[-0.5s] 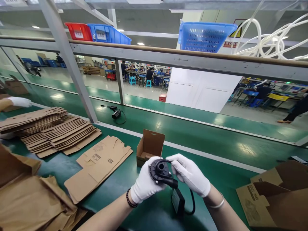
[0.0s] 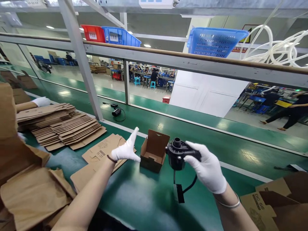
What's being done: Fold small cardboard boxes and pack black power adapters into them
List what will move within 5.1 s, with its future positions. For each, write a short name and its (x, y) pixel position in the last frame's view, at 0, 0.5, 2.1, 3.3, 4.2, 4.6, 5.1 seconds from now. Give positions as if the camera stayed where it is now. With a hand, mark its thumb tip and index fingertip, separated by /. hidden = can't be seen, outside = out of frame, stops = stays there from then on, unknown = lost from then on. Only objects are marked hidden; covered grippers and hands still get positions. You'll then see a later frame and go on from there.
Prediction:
black pump with cable and adapter: (179, 154) (159, 150) (167, 166) hidden hidden hidden hidden
small brown cardboard box: (154, 152) (160, 153) (167, 154) (172, 154) (169, 124) (172, 115) (172, 115)
small brown cardboard box: (98, 160) (98, 160) (98, 160) (98, 160) (109, 153) (147, 150) (172, 158)
left hand: (146, 165)/(143, 131) (158, 162)/(154, 136) (160, 164)/(160, 161) (164, 157)/(162, 161) (117, 136)/(107, 129) (142, 127)/(135, 121) (159, 145)/(161, 138)
right hand: (182, 154)/(181, 142) (161, 150)/(159, 146) (167, 164)/(163, 158) unknown

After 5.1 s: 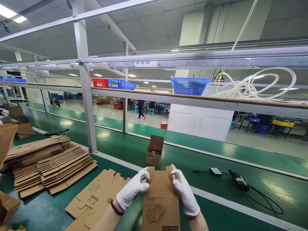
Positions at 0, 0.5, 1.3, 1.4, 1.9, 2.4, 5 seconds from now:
small brown cardboard box: (161, 202) (158, 204) (158, 200) (158, 200) (156, 201) (159, 197) (148, 185)
left hand: (148, 184)/(153, 173) (143, 175)/(140, 178) (150, 183)/(152, 190) (150, 185)/(151, 188) (144, 186)/(151, 189) (154, 200)/(154, 188) (151, 205)/(149, 187)
right hand: (173, 178)/(168, 173) (177, 177)/(171, 172) (171, 189)/(165, 186) (171, 188)/(167, 179) (168, 188)/(163, 191) (170, 193)/(170, 198) unknown

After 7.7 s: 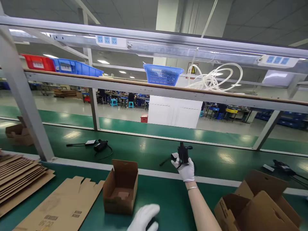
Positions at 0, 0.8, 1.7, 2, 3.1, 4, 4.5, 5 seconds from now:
small brown cardboard box: (121, 188) (121, 188) (121, 188) (124, 191) (127, 187) (123, 196) stops
black pump with cable and adapter: (183, 154) outside (101, 228) (102, 186) (122, 199) (128, 214) (122, 196) (122, 197)
left hand: (156, 222)/(160, 207) outside/(138, 216) outside/(120, 187) (110, 214)/(113, 166) (118, 209)/(131, 181) (130, 215)/(132, 206) (131, 218)/(136, 204) (122, 196)/(118, 201)
right hand: (189, 156)/(179, 156) outside/(147, 230) (126, 230)/(122, 191) (125, 182)/(120, 165) (153, 207)/(149, 208) (142, 217)/(129, 223) (132, 189)/(135, 186) (134, 200)/(133, 196)

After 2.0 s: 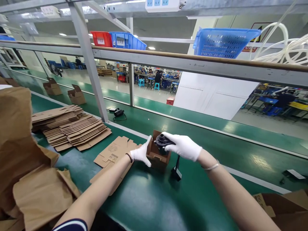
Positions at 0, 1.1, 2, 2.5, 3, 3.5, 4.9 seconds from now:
small brown cardboard box: (159, 154) (168, 151) (169, 155) (169, 155) (169, 155) (172, 154) (175, 150)
black pump with cable and adapter: (163, 142) (166, 157) (172, 168) (165, 156) (166, 157) hidden (167, 155)
left hand: (151, 165)/(150, 134) (158, 163)/(168, 148) (164, 170)/(165, 166) (165, 172)/(168, 165) (160, 156)/(158, 159) (161, 153)/(160, 158) (160, 168)/(159, 163)
right hand: (167, 147)/(162, 134) (183, 172)/(179, 171) (178, 175)/(169, 174) (166, 154)/(168, 154) (167, 162)/(166, 160) (172, 161)/(169, 159) (168, 158)/(165, 156)

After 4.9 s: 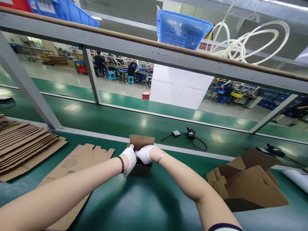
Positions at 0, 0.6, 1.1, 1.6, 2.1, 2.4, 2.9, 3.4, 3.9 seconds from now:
small brown cardboard box: (141, 156) (126, 151) (116, 120) (78, 116) stops
small brown cardboard box: (77, 170) (77, 170) (82, 180) (90, 156) (110, 151) (116, 158) (149, 171) (148, 171) (152, 162)
left hand: (136, 171)/(134, 166) (128, 159)/(127, 155) (97, 152)/(79, 147) (98, 126)/(78, 119) (102, 122)/(97, 115) (99, 125)/(104, 123) (135, 138)/(133, 134) (139, 144)/(135, 142) (141, 153)/(146, 148)
right hand: (142, 160)/(139, 158) (142, 162)/(141, 161) (127, 137)/(127, 127) (114, 148)/(123, 132) (131, 138)/(142, 125) (135, 138)/(143, 125) (162, 152)/(159, 145) (160, 152)/(153, 141) (165, 157)/(158, 152)

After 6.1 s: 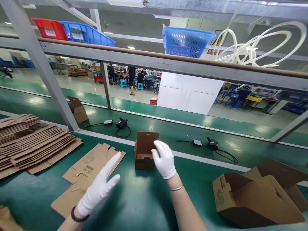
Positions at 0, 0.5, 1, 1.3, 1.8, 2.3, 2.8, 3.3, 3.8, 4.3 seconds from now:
black pump with cable and adapter: (213, 144) (204, 141) (199, 131) (155, 155) (145, 199) (139, 187) (137, 149) (148, 168) (151, 171) (150, 159)
right hand: (156, 149)/(155, 142) (199, 139)/(204, 139) (199, 135)/(195, 133) (166, 170)/(166, 146) (160, 181)/(160, 177) (144, 194)/(144, 167) (148, 147)/(143, 138) (145, 163)/(140, 161) (161, 192)/(154, 180) (176, 173)/(177, 170)

